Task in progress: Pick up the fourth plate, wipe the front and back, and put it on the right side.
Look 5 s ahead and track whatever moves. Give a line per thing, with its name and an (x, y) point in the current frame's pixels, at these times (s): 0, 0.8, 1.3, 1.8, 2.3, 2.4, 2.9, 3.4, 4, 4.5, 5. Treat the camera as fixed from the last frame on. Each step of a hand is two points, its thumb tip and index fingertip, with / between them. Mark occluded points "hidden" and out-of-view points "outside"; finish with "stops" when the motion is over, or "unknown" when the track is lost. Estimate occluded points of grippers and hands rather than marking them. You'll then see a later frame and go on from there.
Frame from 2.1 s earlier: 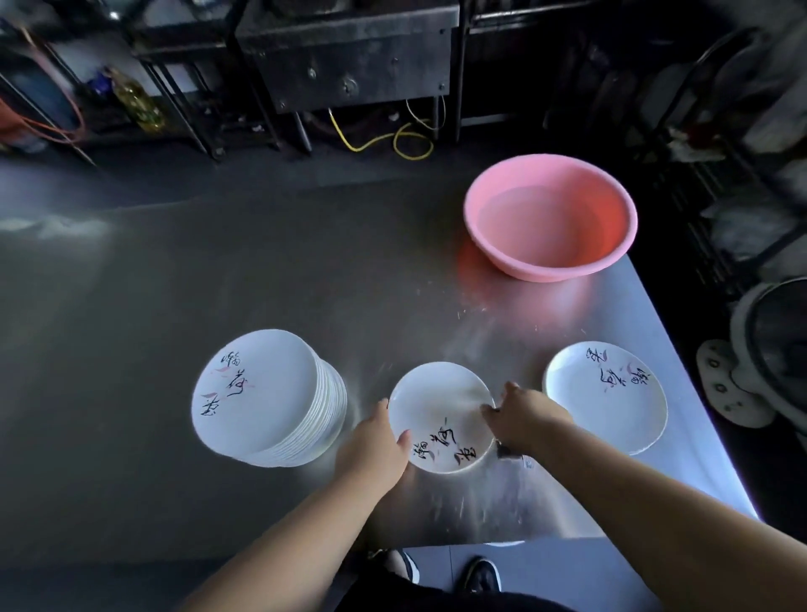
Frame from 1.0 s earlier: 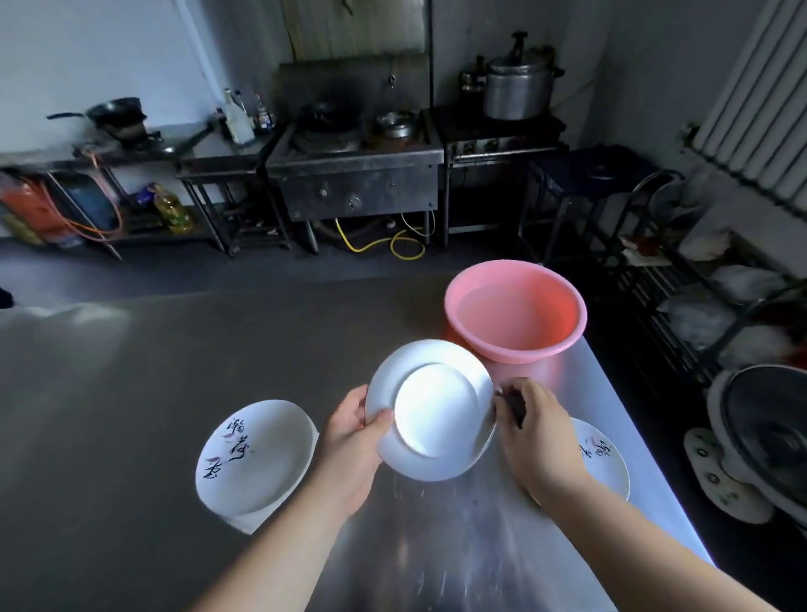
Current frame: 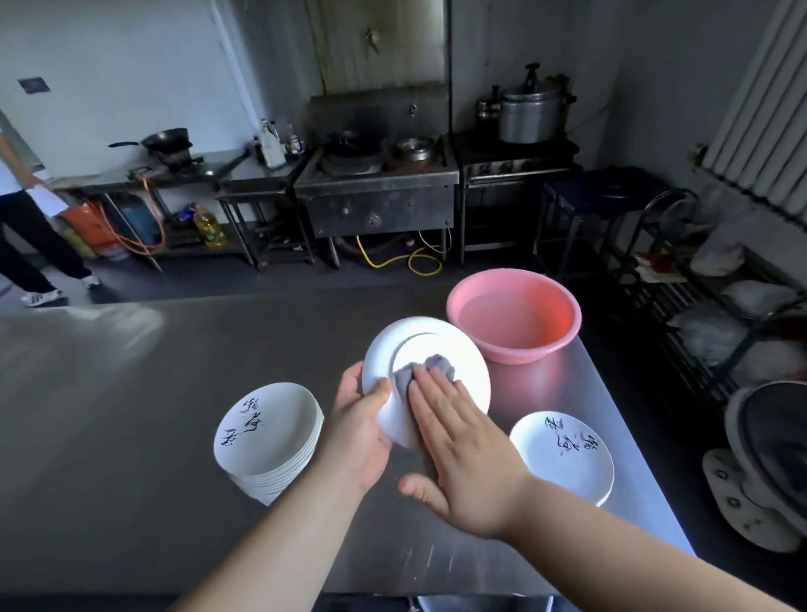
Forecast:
white plate with black calligraphy: (426, 382) (422, 393) (415, 396) (434, 397) (423, 397) (426, 393) (432, 408) (422, 376) (417, 370) (442, 361) (450, 391)
small gray cloth: (422, 377) (446, 394) (465, 402) (483, 410) (474, 398) (474, 358) (486, 369) (475, 367) (473, 354) (480, 370) (515, 382)
left hand: (389, 384)/(387, 364) (381, 393)/(381, 372) (378, 396)/(374, 373) (403, 402)/(395, 368) (385, 391)/(396, 368) (389, 388)/(398, 365) (385, 382)/(404, 363) (390, 381)/(397, 353) (383, 374)/(393, 347) (425, 377)/(425, 358) (414, 386)/(422, 360)
right hand: (400, 470)/(419, 381) (427, 446)/(446, 379) (467, 404)/(471, 353) (479, 420)/(492, 366) (459, 404)/(481, 351) (465, 368)/(480, 326) (486, 373)/(462, 339) (467, 371)/(487, 331) (455, 373)/(478, 327) (440, 408)/(471, 353) (503, 362)/(508, 393)

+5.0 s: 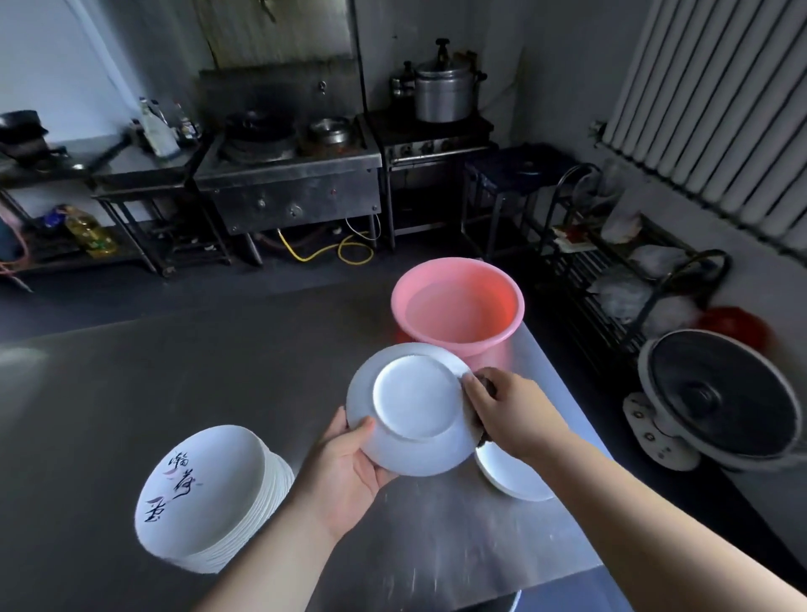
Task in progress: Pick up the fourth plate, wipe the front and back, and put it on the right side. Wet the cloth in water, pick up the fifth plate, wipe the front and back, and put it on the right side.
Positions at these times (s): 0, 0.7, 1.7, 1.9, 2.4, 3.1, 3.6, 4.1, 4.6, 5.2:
white plate with black calligraphy: (415, 408) (492, 420) (526, 450) (525, 450) (520, 438) stops
small gray cloth: (484, 394) (561, 461) (573, 432) (572, 433) (527, 335) (451, 299) (450, 310) (428, 305) (331, 370) (269, 447)
left hand: (379, 420)/(383, 385) (427, 383)/(461, 396) (486, 438)/(470, 414) (481, 441)/(468, 423) (468, 401)/(448, 387) (372, 346)/(363, 352) (376, 348)/(368, 353) (356, 348)/(349, 351) (223, 429)/(222, 425) (150, 497)/(138, 499)
right hand: (470, 374)/(477, 405) (568, 410)/(552, 461) (576, 433)/(558, 419) (570, 433)/(559, 419) (506, 342)/(530, 342) (437, 304)/(453, 310) (448, 318)/(460, 321) (421, 314)/(421, 305) (321, 378)/(322, 372) (256, 447)/(275, 451)

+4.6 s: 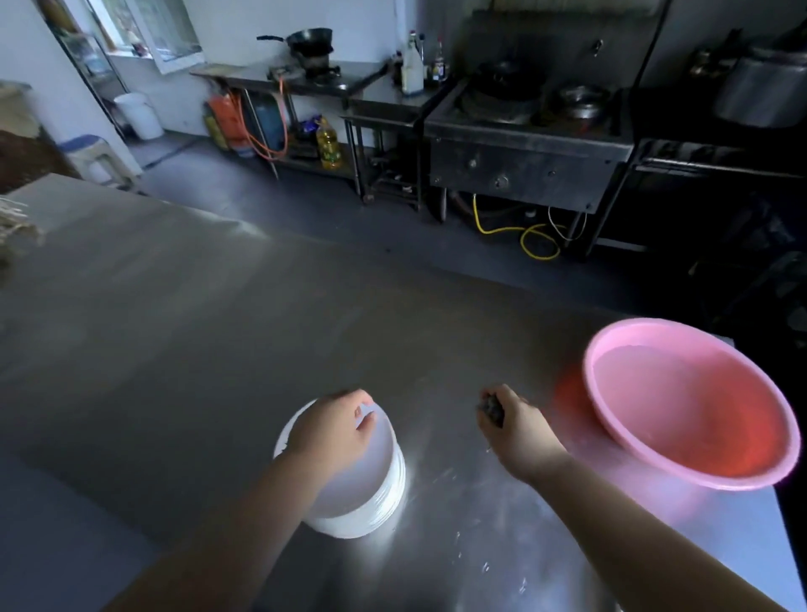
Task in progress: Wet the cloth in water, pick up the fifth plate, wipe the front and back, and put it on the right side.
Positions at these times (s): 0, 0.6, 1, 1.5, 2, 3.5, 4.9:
white plate with black calligraphy: (340, 461) (332, 454) (347, 453) (479, 531) (490, 585) stops
small gray cloth: (493, 409) (400, 453) (426, 458) (567, 544) (565, 601) (494, 593) (513, 538)
left hand: (370, 411)/(369, 404) (293, 432)/(285, 427) (299, 426)/(306, 424) (419, 498)/(425, 496) (430, 556)/(444, 546) (443, 591)/(442, 535) (437, 596)/(443, 536)
right hand: (480, 412)/(482, 403) (389, 445)/(404, 460) (417, 454)/(420, 467) (555, 551)/(558, 552) (554, 604)/(558, 606) outside/(474, 607) (496, 601)/(495, 529)

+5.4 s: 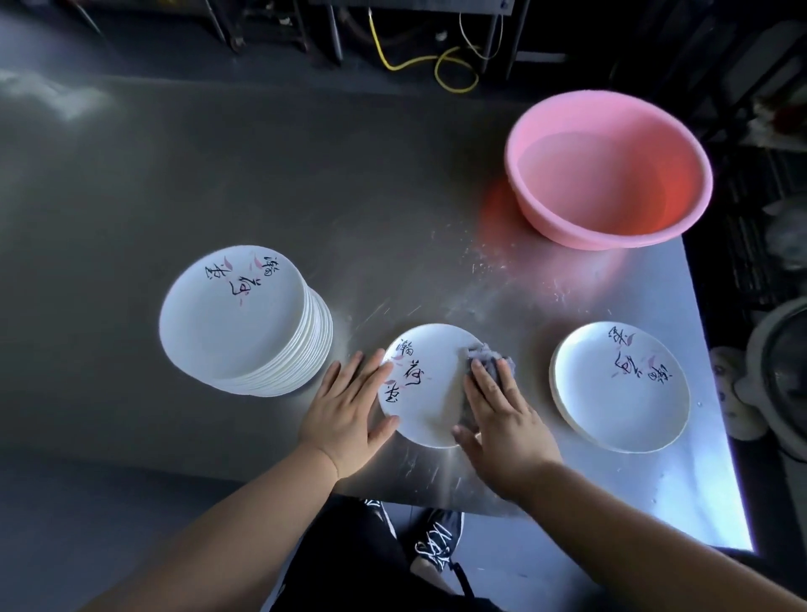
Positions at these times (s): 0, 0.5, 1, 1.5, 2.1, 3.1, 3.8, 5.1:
white plate with black calligraphy: (436, 385) (435, 383) (448, 384) (444, 391) (453, 393) (448, 386) (501, 323) (595, 334)
small gray cloth: (484, 372) (481, 399) (490, 391) (482, 408) (495, 412) (504, 432) (605, 304) (605, 261)
left hand: (391, 414)/(385, 366) (397, 420)/(381, 372) (407, 428)/(400, 424) (448, 456)/(425, 418) (421, 451)/(419, 420) (420, 384)/(391, 378) (424, 315)/(435, 281) (506, 302)/(482, 252)
right hand: (456, 424)/(469, 372) (445, 449)/(466, 395) (457, 440)/(480, 384) (453, 464)/(467, 409) (451, 458)/(477, 408) (489, 383)/(504, 406) (605, 299)/(597, 283) (533, 384)/(567, 254)

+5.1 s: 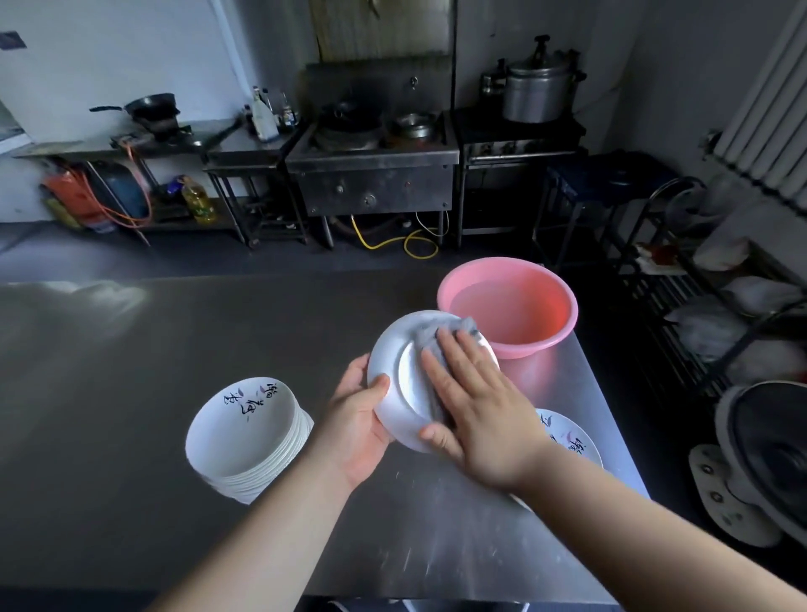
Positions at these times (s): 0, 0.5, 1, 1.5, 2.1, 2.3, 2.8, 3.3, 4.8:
white plate with black calligraphy: (431, 381) (437, 387) (427, 382) (420, 363) (410, 337) (416, 342) (408, 363) (435, 340) (479, 422)
small gray cloth: (446, 350) (462, 334) (464, 341) (467, 338) (469, 325) (475, 340) (464, 365) (488, 339) (564, 490)
left hand: (396, 375)/(391, 355) (399, 380)/(398, 359) (383, 376)/(388, 350) (375, 365)/(377, 342) (372, 353)/(373, 325) (379, 353)/(381, 328) (364, 362)/(368, 339) (414, 367)/(406, 329) (450, 415)/(463, 387)
right hand: (421, 423)/(431, 349) (450, 361)/(456, 319) (471, 361)/(463, 319) (458, 359)/(475, 313) (454, 342)/(481, 301) (465, 367)/(480, 315) (435, 412)/(466, 353) (483, 365)/(496, 324) (548, 425)/(562, 473)

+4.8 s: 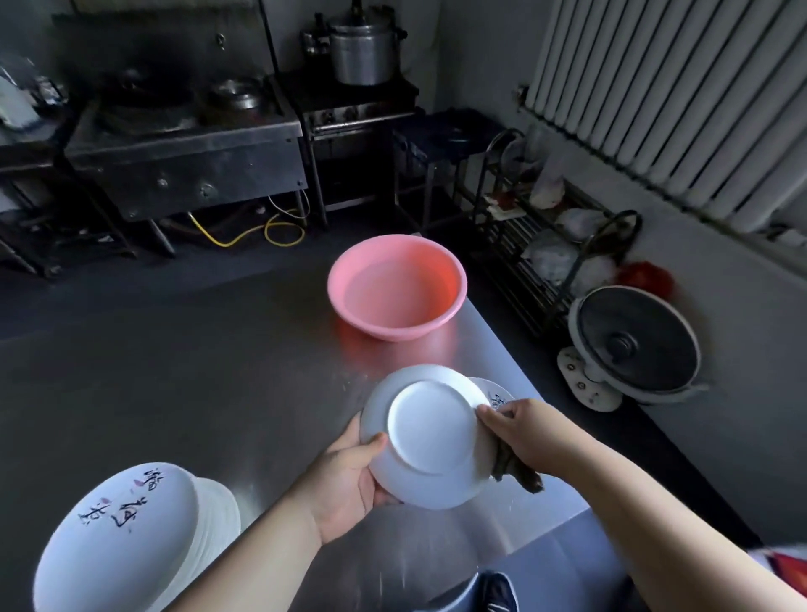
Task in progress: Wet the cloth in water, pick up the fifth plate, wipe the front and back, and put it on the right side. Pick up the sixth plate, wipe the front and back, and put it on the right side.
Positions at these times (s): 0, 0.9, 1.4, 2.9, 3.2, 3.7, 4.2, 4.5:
white plate with black calligraphy: (429, 435) (486, 423) (479, 425) stops
white plate with black calligraphy: (116, 543) (116, 543) (116, 543) (132, 541) (131, 535) (271, 477) (352, 505) (358, 507)
small gray cloth: (514, 462) (538, 402) (525, 404) (202, 494) (204, 492) (338, 444) (404, 480) (408, 484)
left hand: (392, 433)/(396, 397) (441, 429)/(450, 419) (437, 429)/(429, 427) (46, 590)/(31, 601) (45, 584)/(35, 587) (212, 518)/(201, 494) (314, 541)/(302, 516) (320, 543)/(306, 515)
right hand: (485, 405)/(508, 446) (542, 409)/(527, 401) (527, 400)/(511, 390) (187, 504)/(197, 493) (201, 502)/(207, 499) (327, 452)/(321, 433) (396, 486)/(394, 468) (403, 487)/(406, 473)

